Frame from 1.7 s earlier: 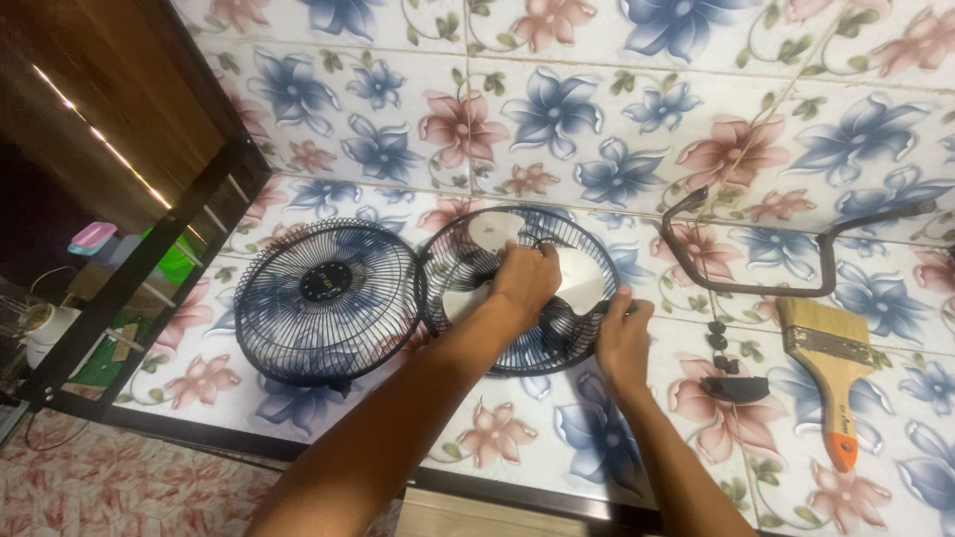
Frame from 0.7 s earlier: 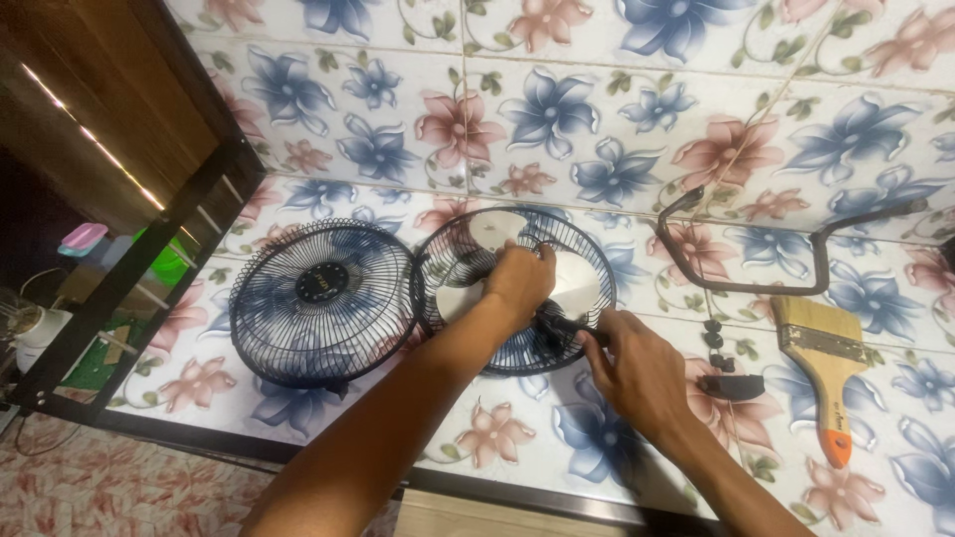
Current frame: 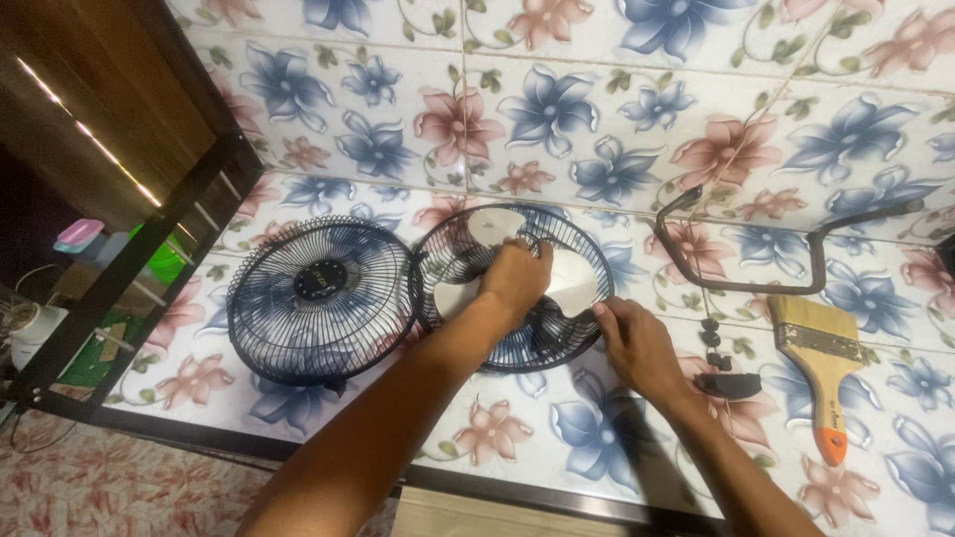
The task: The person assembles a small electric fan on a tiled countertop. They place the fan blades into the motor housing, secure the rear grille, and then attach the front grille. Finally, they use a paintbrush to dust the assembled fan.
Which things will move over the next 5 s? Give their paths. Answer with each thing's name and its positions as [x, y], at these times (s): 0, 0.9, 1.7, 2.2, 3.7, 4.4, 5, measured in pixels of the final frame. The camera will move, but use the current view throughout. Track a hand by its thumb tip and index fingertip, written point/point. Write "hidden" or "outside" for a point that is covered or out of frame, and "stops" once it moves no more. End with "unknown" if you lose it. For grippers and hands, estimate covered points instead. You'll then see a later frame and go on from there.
black fan rear grille with motor and white blades: [512, 286] [510, 292] [503, 295] [511, 294] [502, 298] stops
black-handled screwdriver: [604, 313] [595, 340] [577, 340] [590, 324] [573, 344] [574, 341] hidden
left hand: [512, 309]/[538, 240] [535, 289]/[528, 254] [530, 293]/[519, 233] [533, 318]/[529, 211] [548, 308]/[538, 222] [545, 303]/[523, 228] [547, 293]/[511, 218]
right hand: [597, 308]/[603, 321] [592, 340]/[596, 340] [573, 346]/[579, 338] [589, 334]/[591, 324] [568, 348]/[582, 344] [566, 341]/[581, 340] [550, 363]/[554, 350]

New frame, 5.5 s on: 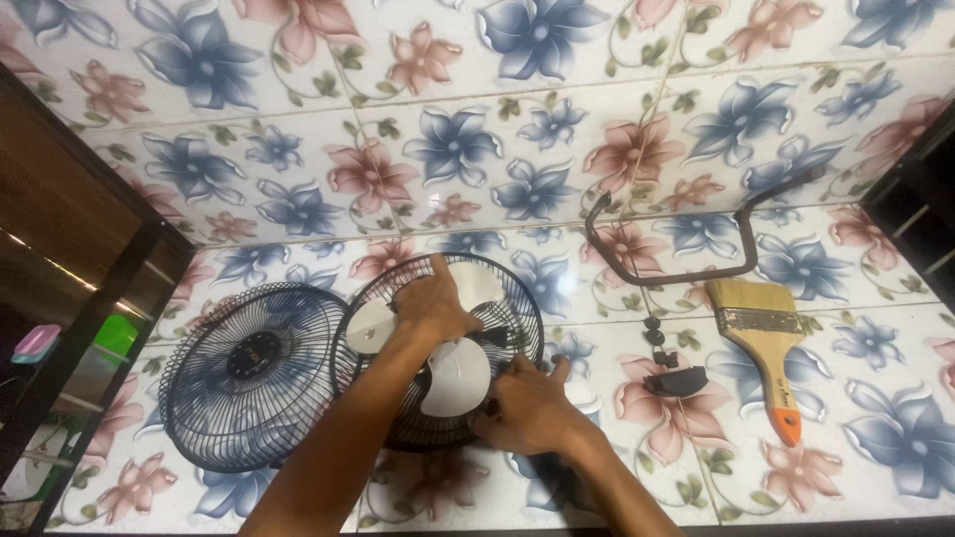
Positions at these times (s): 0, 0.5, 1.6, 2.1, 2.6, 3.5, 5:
left hand: [480, 329]/[430, 263] [478, 336]/[438, 275] [471, 337]/[446, 275] [474, 333]/[440, 272] [471, 328]/[441, 271] [468, 330]/[443, 274] [451, 307]/[416, 243]
right hand: [483, 428]/[498, 421] [453, 427]/[463, 405] [451, 426]/[462, 413] [439, 406]/[464, 410] [447, 398]/[467, 402] [436, 424]/[441, 407] [521, 373]/[504, 338]

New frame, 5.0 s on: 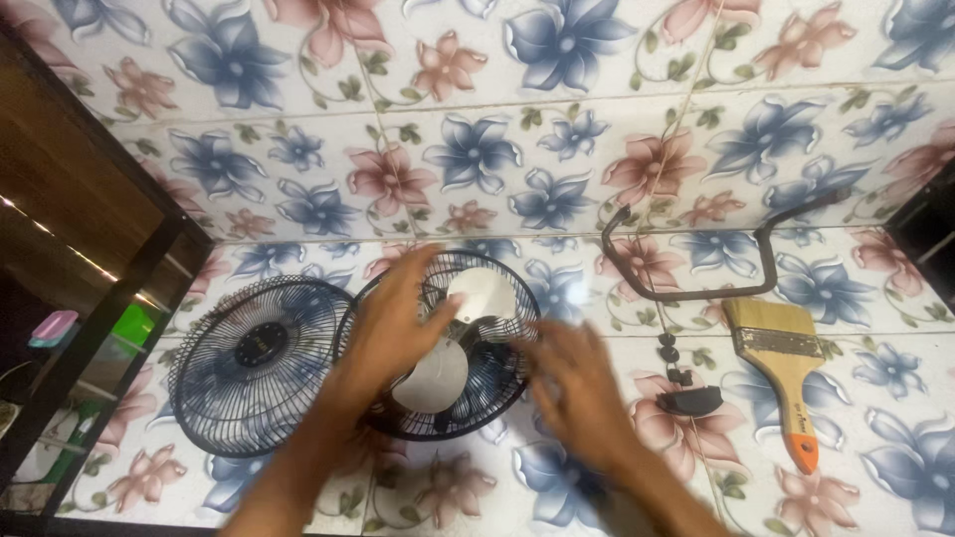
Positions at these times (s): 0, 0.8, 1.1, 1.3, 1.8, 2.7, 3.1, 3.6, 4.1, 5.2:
left hand: [464, 309]/[432, 245] [418, 428]/[321, 346] [460, 400]/[391, 309] [453, 421]/[414, 308] [431, 398]/[413, 313] [418, 411]/[325, 354] [431, 400]/[341, 333] [424, 398]/[356, 350] [420, 401]/[369, 362] [417, 395]/[386, 372]
right hand: [531, 378]/[516, 343] [468, 390]/[467, 373] [472, 340]/[473, 329] [481, 338]/[477, 288] [483, 340]/[474, 297] [449, 409]/[377, 318] [430, 405]/[400, 309] [423, 394]/[415, 315] [496, 354]/[492, 273] [462, 317]/[439, 295]

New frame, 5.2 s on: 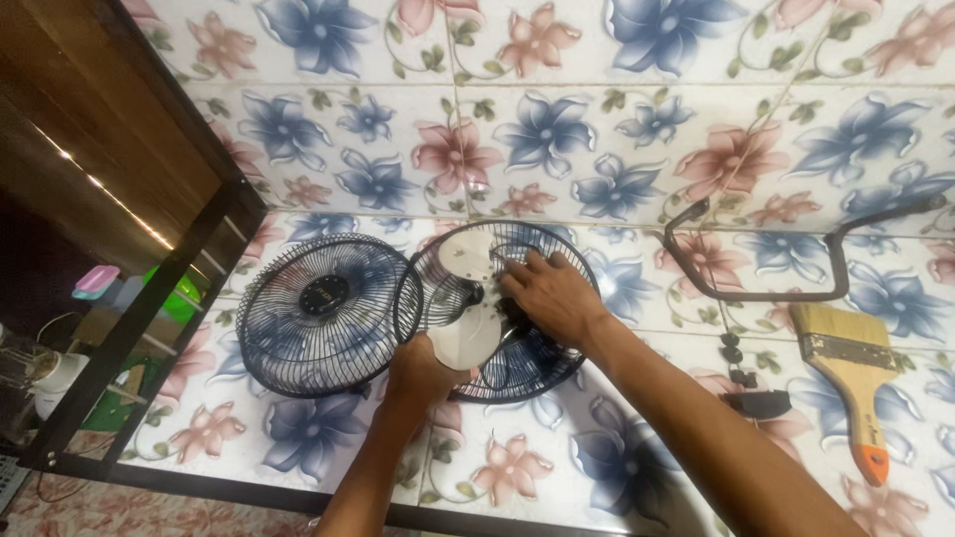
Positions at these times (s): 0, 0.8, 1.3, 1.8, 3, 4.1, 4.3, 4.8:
left hand: [475, 373]/[443, 348] [474, 376]/[416, 316] [471, 358]/[491, 271] [444, 351]/[483, 270] [424, 348]/[425, 285] [444, 347]/[401, 294] [448, 346]/[408, 300] [451, 353]/[412, 309]
right hand: [529, 299]/[506, 275] [526, 304]/[506, 271] [524, 307]/[503, 278] [521, 304]/[508, 281] [524, 321]/[505, 279] [519, 319]/[508, 280] [522, 319]/[511, 280] [521, 327]/[508, 273]

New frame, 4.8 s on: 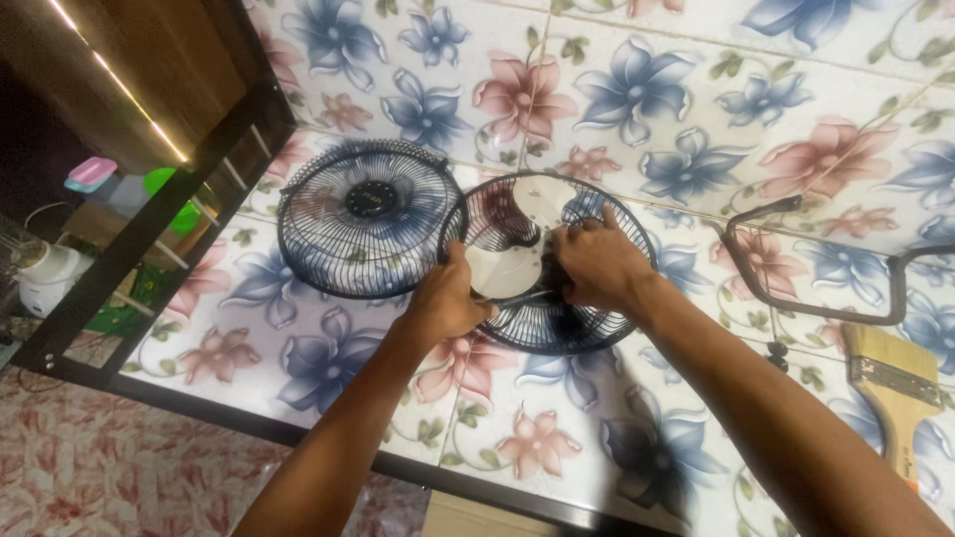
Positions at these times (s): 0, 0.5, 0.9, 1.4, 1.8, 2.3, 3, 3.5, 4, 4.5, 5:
black fan rear grille with motor and white blades: [548, 261] [543, 258] [547, 263] [558, 265] [558, 264] [553, 260] [553, 260] [560, 260] [570, 279] [609, 330] [601, 304]
black-handled screwdriver: hidden hidden hidden [591, 392] [635, 336] [633, 328] [677, 364] [691, 425] [688, 424] [725, 436] [793, 412]
left hand: [493, 311]/[456, 257] [500, 308]/[445, 248] [478, 323]/[460, 262] [615, 449]/[582, 415] [556, 289]/[582, 229] [552, 282]/[572, 227] [555, 273]/[572, 221] [564, 296]/[570, 225] [628, 417]/[589, 371] [617, 460]/[573, 396] [566, 376]/[498, 335]
right hand: [572, 296]/[568, 236] [571, 293]/[559, 233] [572, 286]/[559, 237] [581, 404]/[580, 352] [613, 335]/[625, 314] [616, 320]/[622, 306] [658, 352]/[656, 330] [679, 418]/[679, 402] [676, 413]/[677, 395] [716, 415]/[724, 408] [818, 429]/[810, 411]

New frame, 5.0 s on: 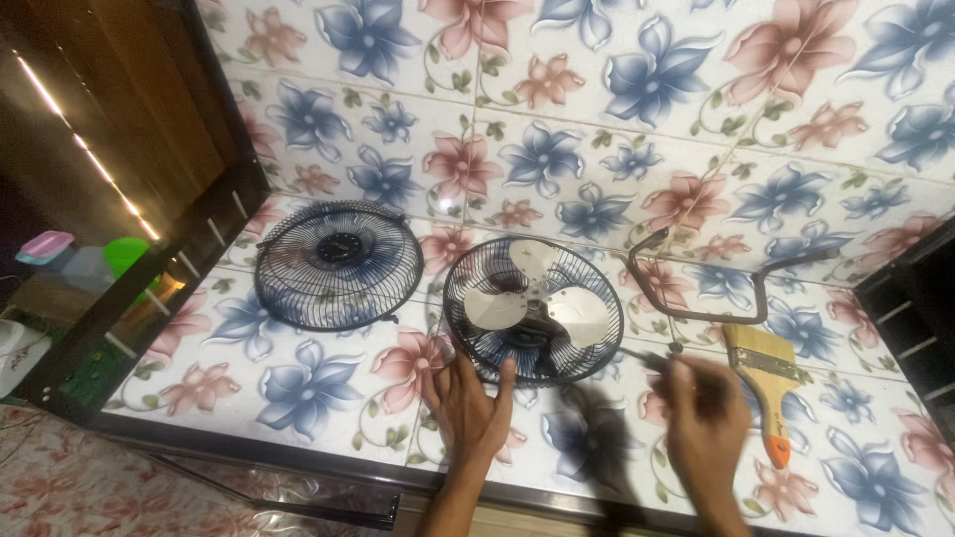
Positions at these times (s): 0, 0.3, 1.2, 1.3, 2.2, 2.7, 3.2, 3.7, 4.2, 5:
black-handled screwdriver: [660, 364] [586, 326] [566, 322] [566, 321] hidden hidden hidden hidden [580, 297] [578, 307]
right hand: [673, 371]/[671, 363] [579, 334]/[583, 325] [560, 328]/[565, 324] [561, 328]/[567, 324] [568, 318]/[578, 310] [548, 331]/[562, 322] [569, 315]/[584, 316] [557, 308]/[560, 288] [573, 298]/[591, 287] [570, 301]/[574, 273]

